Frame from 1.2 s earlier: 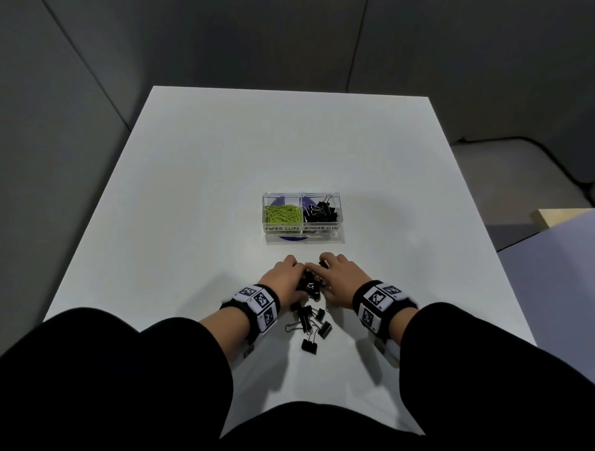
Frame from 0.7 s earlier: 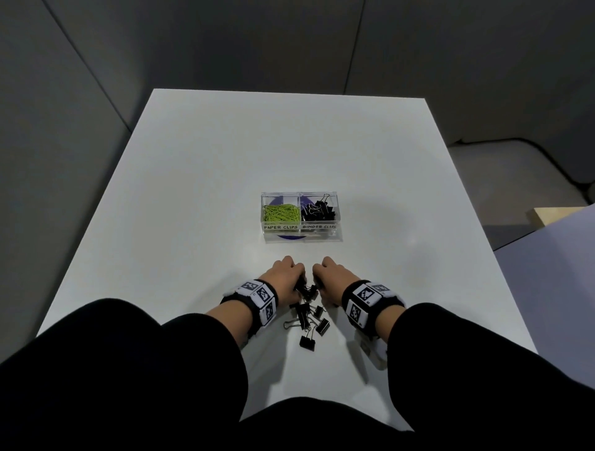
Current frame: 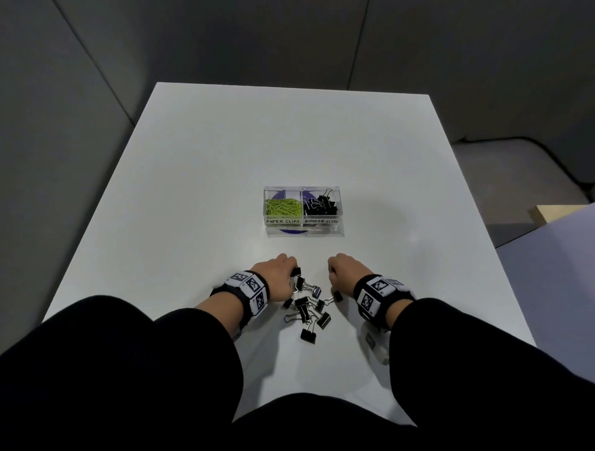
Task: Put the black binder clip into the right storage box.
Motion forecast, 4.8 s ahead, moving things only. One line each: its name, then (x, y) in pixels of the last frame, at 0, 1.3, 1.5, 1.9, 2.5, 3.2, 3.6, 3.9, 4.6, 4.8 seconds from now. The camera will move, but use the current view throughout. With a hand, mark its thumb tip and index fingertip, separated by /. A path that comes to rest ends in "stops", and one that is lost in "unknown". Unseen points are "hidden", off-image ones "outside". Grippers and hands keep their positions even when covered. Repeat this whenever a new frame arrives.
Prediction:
black binder clip: (308, 336) (308, 336) (308, 336) (308, 336) (308, 336) (308, 336) (308, 336) (308, 336) (315, 323) (319, 324)
black binder clip: (324, 320) (324, 320) (324, 320) (324, 320) (324, 320) (324, 320) (324, 320) (324, 320) (324, 320) (346, 285)
black binder clip: hidden (305, 310) (305, 310) (302, 281) (305, 281) (305, 281) (312, 282) (300, 283) hidden hidden
black binder clip: (296, 272) (304, 281) (304, 281) (306, 270) (309, 261) (331, 271) (341, 274) (335, 272) hidden hidden
small shiny black binder clip: (316, 292) (316, 292) (316, 292) (316, 292) (316, 292) (333, 289) hidden hidden hidden hidden
black binder clip: hidden (291, 301) (297, 297) (292, 263) (321, 186) hidden hidden hidden hidden hidden
black binder clip: (337, 297) (340, 294) (340, 289) (337, 207) hidden hidden hidden hidden hidden hidden
left hand: (291, 282)/(291, 268) (297, 307)/(295, 295) (291, 303)/(291, 290) (294, 272)/(295, 257) (319, 188)/(320, 177) (327, 236)/(331, 231) (308, 283)/(309, 274) (299, 283)/(292, 276) (317, 325)/(298, 315) (315, 317)/(308, 312)
right hand: (335, 270)/(334, 276) (338, 296)/(343, 293) (338, 292)/(341, 288) (329, 207)/(331, 209) (321, 231)/(321, 232) (335, 298)/(323, 283) (341, 280)/(337, 266) (340, 271)/(337, 267) (359, 275)/(361, 278) (340, 283)/(355, 280)

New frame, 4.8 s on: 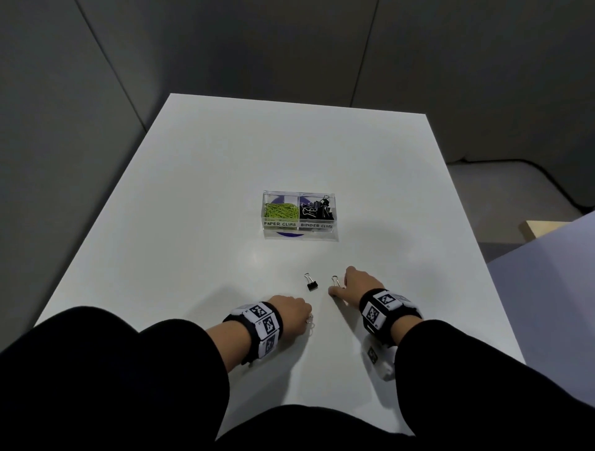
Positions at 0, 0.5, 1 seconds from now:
black binder clip: (337, 286) (334, 283) (340, 212)
small black binder clip: (311, 285) (312, 281) (305, 265)
left hand: (306, 317)/(300, 313) (312, 284)/(313, 267) (307, 271)/(302, 266)
right hand: (331, 285)/(347, 284) (333, 291)/(339, 289) (340, 220)/(341, 220)

